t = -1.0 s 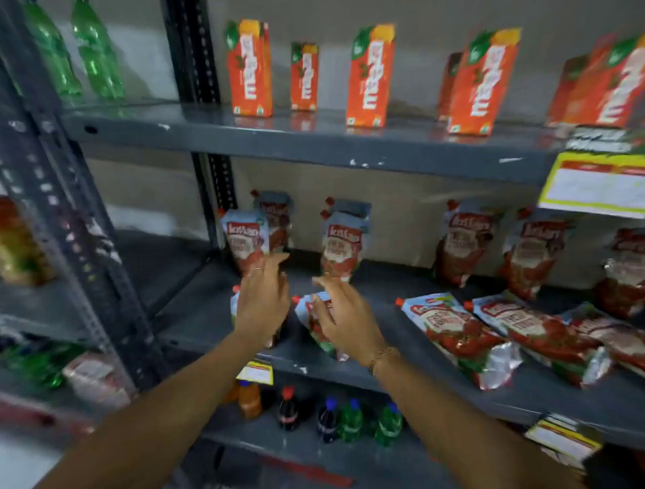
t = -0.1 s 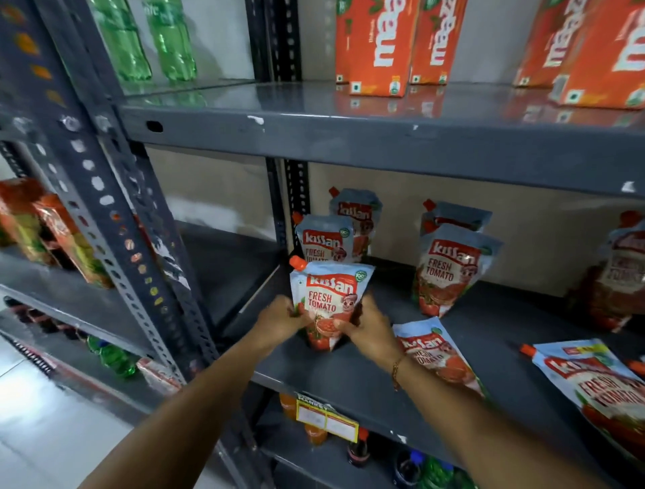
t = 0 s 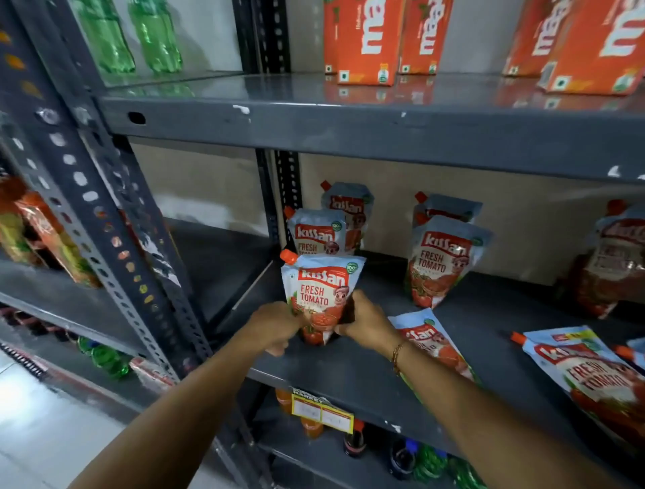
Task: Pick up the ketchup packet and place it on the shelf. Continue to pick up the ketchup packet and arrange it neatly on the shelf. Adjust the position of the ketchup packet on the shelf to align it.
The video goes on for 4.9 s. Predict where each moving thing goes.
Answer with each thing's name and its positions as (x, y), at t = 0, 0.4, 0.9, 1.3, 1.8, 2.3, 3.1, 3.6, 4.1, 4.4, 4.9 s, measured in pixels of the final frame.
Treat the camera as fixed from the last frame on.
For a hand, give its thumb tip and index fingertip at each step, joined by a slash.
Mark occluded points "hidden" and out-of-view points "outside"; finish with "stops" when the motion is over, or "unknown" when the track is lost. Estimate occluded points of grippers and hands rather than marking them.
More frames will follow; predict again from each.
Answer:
small Kissan ketchup pouch: (431, 346) (424, 360) (429, 305) (419, 303) stops
large Kissan ketchup pouch: (589, 383) (589, 383) (589, 383) (575, 395) (590, 396) (599, 342) outside stops
left hand: (313, 316)/(296, 334) (409, 351)/(405, 364) (407, 311)/(390, 312) (558, 365)/(542, 386) (615, 406)/(599, 392) (582, 337)/(563, 327) outside outside outside outside outside
right hand: (329, 329)/(341, 301) (441, 337)/(446, 332) (451, 319)/(448, 299) (604, 345)/(599, 336) outside outside outside outside outside outside outside

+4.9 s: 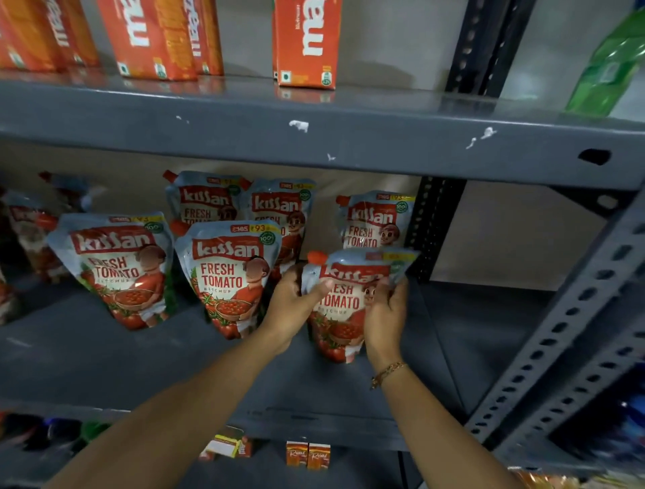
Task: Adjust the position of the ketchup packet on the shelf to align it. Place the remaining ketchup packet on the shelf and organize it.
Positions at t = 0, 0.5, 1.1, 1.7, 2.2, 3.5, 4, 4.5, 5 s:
large Kissan ketchup pouch: (119, 269) (119, 269) (119, 269) (119, 269) (119, 269) (149, 276) (164, 280) stops
large Kissan ketchup pouch: (228, 277) (228, 277) (228, 277) (247, 278) (272, 275) (279, 289) stops
large Kissan ketchup pouch: (345, 303) (373, 290) (389, 302) (389, 302) (389, 302) (389, 302) (389, 302) hidden hidden
left hand: (331, 283)/(330, 273) (354, 257)/(355, 263) (236, 309)/(242, 316) (220, 236)/(220, 246) (206, 242)/(218, 256) (102, 234)/(115, 255) outside outside outside
right hand: (386, 280)/(387, 264) (418, 262)/(412, 257) (315, 308)/(303, 310) (281, 250)/(274, 237) (307, 267)/(288, 266) (198, 253)/(192, 251) (4, 275)/(7, 284) (9, 247)/(11, 250) outside

